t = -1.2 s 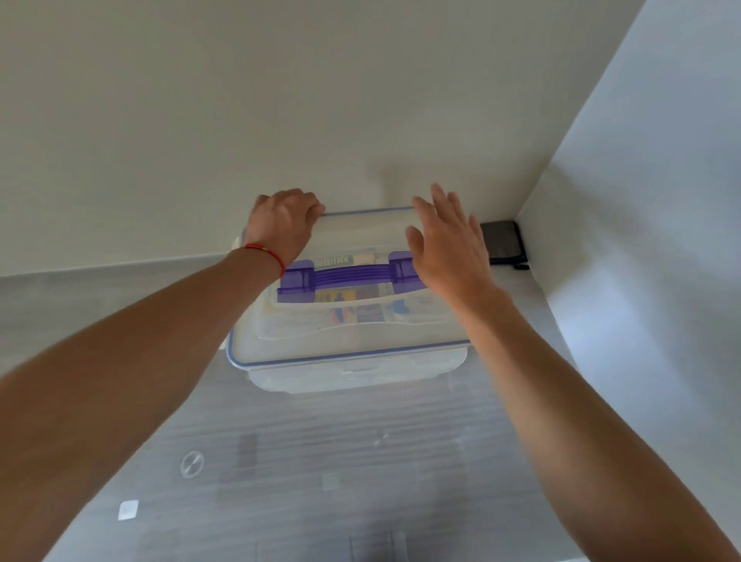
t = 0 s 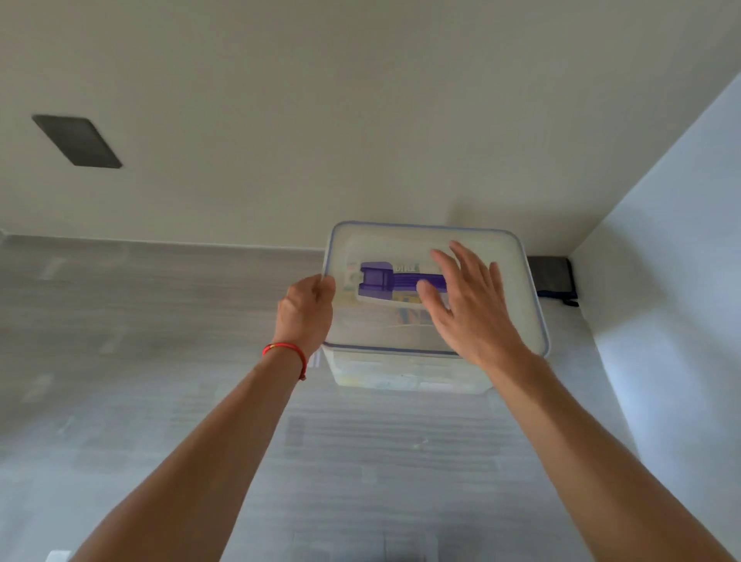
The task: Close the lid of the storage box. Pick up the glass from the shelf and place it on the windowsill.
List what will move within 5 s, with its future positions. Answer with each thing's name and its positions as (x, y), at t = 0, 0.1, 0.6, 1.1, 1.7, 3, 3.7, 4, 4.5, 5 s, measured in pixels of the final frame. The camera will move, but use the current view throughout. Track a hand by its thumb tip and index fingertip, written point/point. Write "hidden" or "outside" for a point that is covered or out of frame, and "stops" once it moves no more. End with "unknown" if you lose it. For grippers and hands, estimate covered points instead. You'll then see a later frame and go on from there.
left hand: (326, 277)/(321, 306) (325, 278)/(318, 306) (403, 367)/(396, 304) (389, 356)/(395, 310) (415, 332)/(403, 278) unknown
right hand: (422, 285)/(434, 253) (420, 335)/(439, 279) (457, 373)/(463, 299) (459, 365)/(470, 305) (478, 343)/(478, 297) unknown

